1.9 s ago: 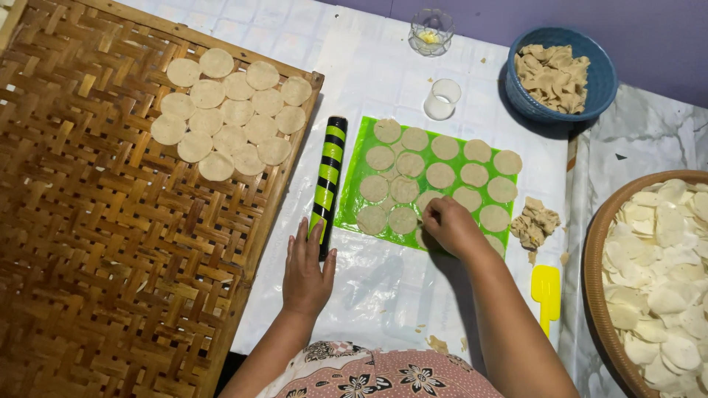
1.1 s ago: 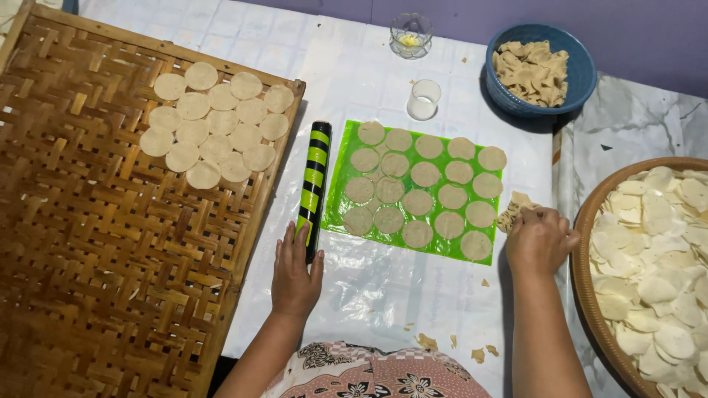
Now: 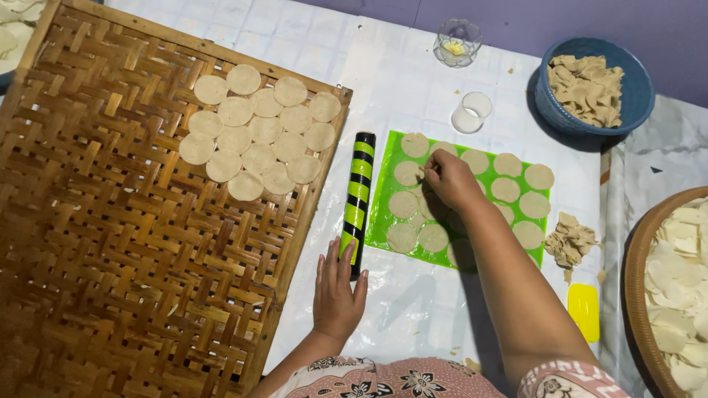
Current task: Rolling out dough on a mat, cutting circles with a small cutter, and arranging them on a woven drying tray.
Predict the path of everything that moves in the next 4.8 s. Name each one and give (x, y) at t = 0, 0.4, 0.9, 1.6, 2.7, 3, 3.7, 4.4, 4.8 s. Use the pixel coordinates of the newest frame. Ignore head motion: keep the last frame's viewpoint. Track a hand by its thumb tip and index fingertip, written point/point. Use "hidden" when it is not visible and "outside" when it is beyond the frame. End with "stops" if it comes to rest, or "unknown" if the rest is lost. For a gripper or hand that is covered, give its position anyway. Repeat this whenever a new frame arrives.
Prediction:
yellow plastic spatula: (584, 312) (584, 312) (584, 312) (584, 312) (584, 310) (585, 310) (543, 308) (533, 297) (431, 313)
round dough disc: (525, 269) (525, 269) (525, 269) (525, 269) (525, 269) (525, 269) (525, 269) (505, 262) (393, 287)
small dough scraps: (421, 174) (424, 184) (425, 214) (435, 224) hidden hidden hidden hidden hidden
left hand: (364, 274)/(351, 243) (364, 273)/(351, 242) (365, 272)/(352, 241) (366, 271)/(354, 240) (366, 273)/(351, 241) (365, 272)/(348, 238) (370, 275)/(344, 240) (417, 273)/(425, 268) (384, 268)/(395, 274)
right hand: (429, 172)/(431, 171) (426, 189)/(426, 185) (424, 217)/(430, 215) (435, 229)/(440, 223) (569, 340)/(597, 330) (593, 354)/(593, 328) (554, 342)/(547, 315) (544, 326)/(539, 299) (462, 334)/(442, 308)

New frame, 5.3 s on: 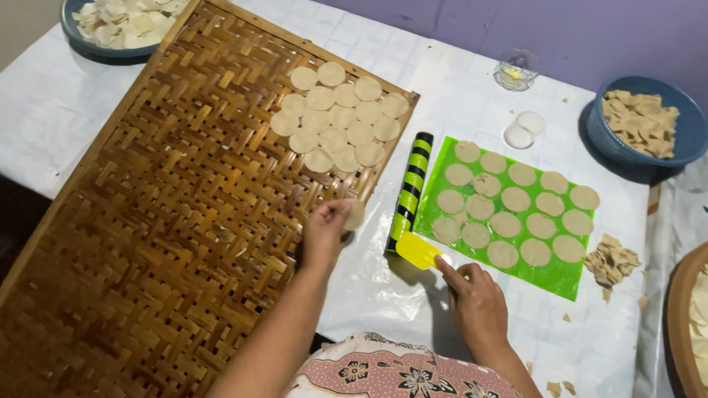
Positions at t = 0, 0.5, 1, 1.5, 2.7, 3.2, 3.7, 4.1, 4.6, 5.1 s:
yellow plastic spatula: (421, 253) (412, 245) (430, 247) (564, 286) (465, 240) (401, 222) (422, 230) (439, 238) (546, 256) (561, 257)
round dough disc: (352, 214) (284, 153) (278, 145) (268, 147) stops
round dough disc: (569, 249) (569, 249) (569, 249) (569, 249) (436, 226) (357, 202) (267, 131) (255, 124) (245, 130) (245, 130)
left hand: (344, 209)/(345, 205) (280, 150)/(284, 147) (270, 141)/(272, 137) (253, 144)/(244, 131) (402, 201)/(425, 229) (357, 198)/(356, 193) (254, 129)/(256, 127) (246, 120)/(249, 121) (230, 128)/(220, 115) (288, 159)/(285, 143)
right hand: (451, 288)/(438, 260) (446, 285)/(433, 258) (462, 289)/(453, 264) (569, 331)/(574, 314) (485, 276)/(475, 252) (434, 257)/(419, 233) (453, 270)/(444, 245) (472, 283)/(460, 257) (556, 302)/(555, 283) (575, 293)/(566, 278)

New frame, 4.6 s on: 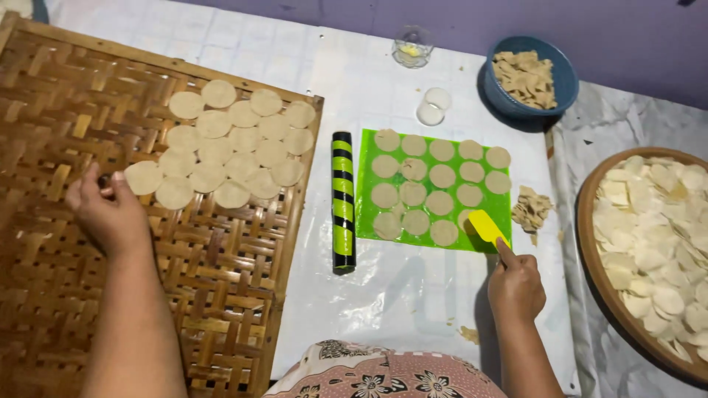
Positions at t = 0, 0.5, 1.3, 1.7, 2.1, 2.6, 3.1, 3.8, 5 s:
yellow plastic spatula: (487, 229) (495, 222) (380, 231) (352, 236) (373, 240) (388, 233) (505, 232) (506, 206) (354, 239)
round dough disc: (469, 195) (469, 195) (354, 222) (221, 195) (162, 154) (147, 143) (133, 148) stops
round dough disc: (498, 182) (498, 182) (498, 182) (498, 182) (498, 182) (498, 182) (498, 182) (502, 187) (115, 182)
left hand: (117, 179)/(97, 167) (201, 204)/(192, 186) (332, 227)/(343, 222) (199, 199)/(199, 193) (148, 151)/(149, 147) (130, 145)/(131, 141) (144, 151)/(126, 135) (312, 214)/(312, 196) (104, 178)/(103, 169)
right hand: (503, 264)/(498, 247) (515, 249)/(505, 237) (408, 257)/(392, 238) (387, 263)/(369, 245) (406, 271)/(391, 251) (418, 265)/(405, 244) (516, 260)/(512, 247) (511, 239)/(513, 219) (389, 269)/(369, 245)

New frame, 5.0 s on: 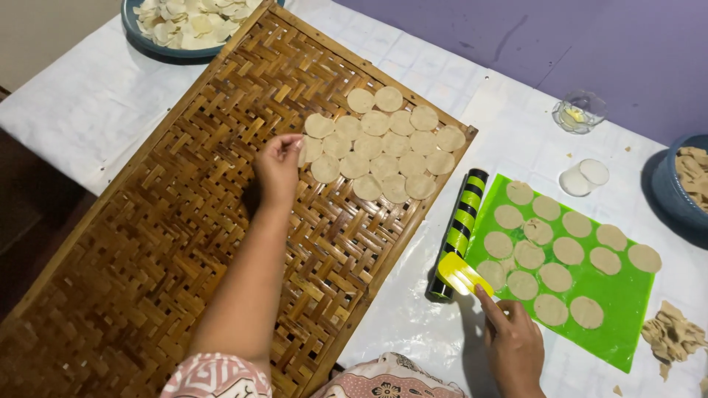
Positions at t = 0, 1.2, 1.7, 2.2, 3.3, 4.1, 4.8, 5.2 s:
yellow plastic spatula: (462, 276) (612, 310) (613, 293) (530, 264) (461, 264) (632, 291) (568, 252) (446, 252)
round dough disc: (302, 151) (287, 130) stops
round dough disc: (605, 260) (605, 260) (601, 267) (512, 242) (301, 171) (294, 170) stops
round dough disc: (645, 259) (645, 259) (645, 259) (645, 259) (645, 259) (645, 259) (555, 225) (424, 231)
left hand: (298, 146)/(300, 139) (316, 150)/(305, 124) (412, 223)/(410, 198) (448, 238)/(461, 248) (289, 166)/(291, 164) (349, 186)/(345, 165) (447, 234)/(452, 228) (417, 229)/(419, 224)
right hand: (488, 321)/(478, 289) (616, 360)/(620, 334) (624, 329)/(614, 307) (543, 311)/(543, 283) (487, 304)/(476, 280) (642, 314)/(637, 310) (574, 297)/(578, 266) (475, 295)/(459, 264)

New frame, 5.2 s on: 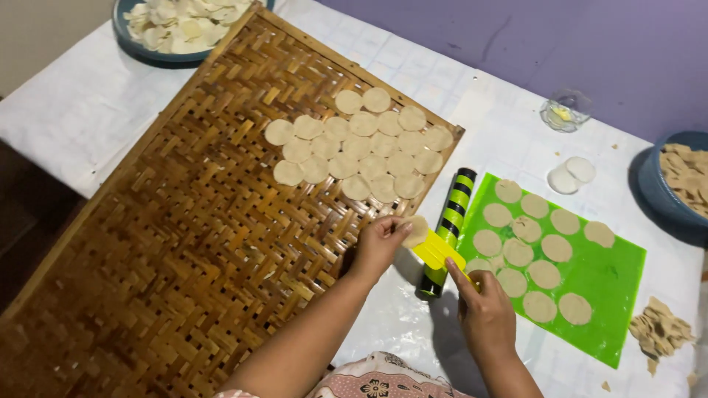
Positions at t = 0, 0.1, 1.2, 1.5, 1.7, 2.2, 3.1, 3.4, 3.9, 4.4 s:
yellow plastic spatula: (436, 251) (432, 248) (481, 257) (603, 277) (600, 270) (606, 246) (454, 249) (463, 261) (491, 268) (584, 293)
round dough disc: (414, 231) (407, 226) (261, 150) stops
round dough disc: (598, 233) (598, 233) (598, 233) (598, 233) (598, 233) (598, 224) (302, 159) (285, 112) (279, 101) (283, 103)
left hand: (407, 229)/(409, 224) (402, 227)/(403, 220) (261, 151)/(247, 137) (260, 145)/(242, 137) (300, 163)/(287, 146) (405, 216)/(398, 193) (298, 160)/(300, 155) (281, 111)/(282, 105) (266, 96)/(265, 97) (360, 180)/(356, 155)
right hand: (465, 294)/(448, 262) (460, 290)/(444, 261) (504, 306)/(493, 274) (607, 313)/(608, 294) (600, 309)/(605, 288) (605, 284)/(610, 261) (478, 290)/(467, 264) (488, 305)/(477, 278) (514, 312)/(504, 287) (599, 334)/(591, 309)

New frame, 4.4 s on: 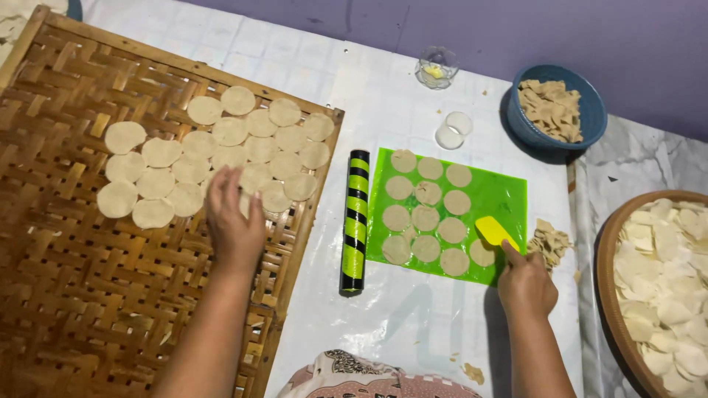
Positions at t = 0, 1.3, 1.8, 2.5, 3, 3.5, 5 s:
yellow plastic spatula: (494, 233) (355, 248) (381, 245) (474, 201) (472, 188) (380, 221) (397, 232)
round dough disc: (457, 202) (318, 236) (127, 181) (76, 181) stops
round dough disc: (458, 175) (458, 175) (458, 175) (458, 175) (458, 175) (351, 217) (96, 146)
left hand: (254, 193)/(240, 168) (308, 241)/(307, 234) (112, 189)/(114, 179) (74, 186)/(48, 174) (182, 187)/(155, 165) (320, 210)/(343, 218) (62, 143)/(54, 126)
right hand: (513, 265)/(503, 246) (394, 278)/(371, 257) (416, 275)/(397, 257) (488, 261)/(472, 242) (486, 216)/(477, 199) (411, 252)/(392, 232) (428, 268)/(412, 245)

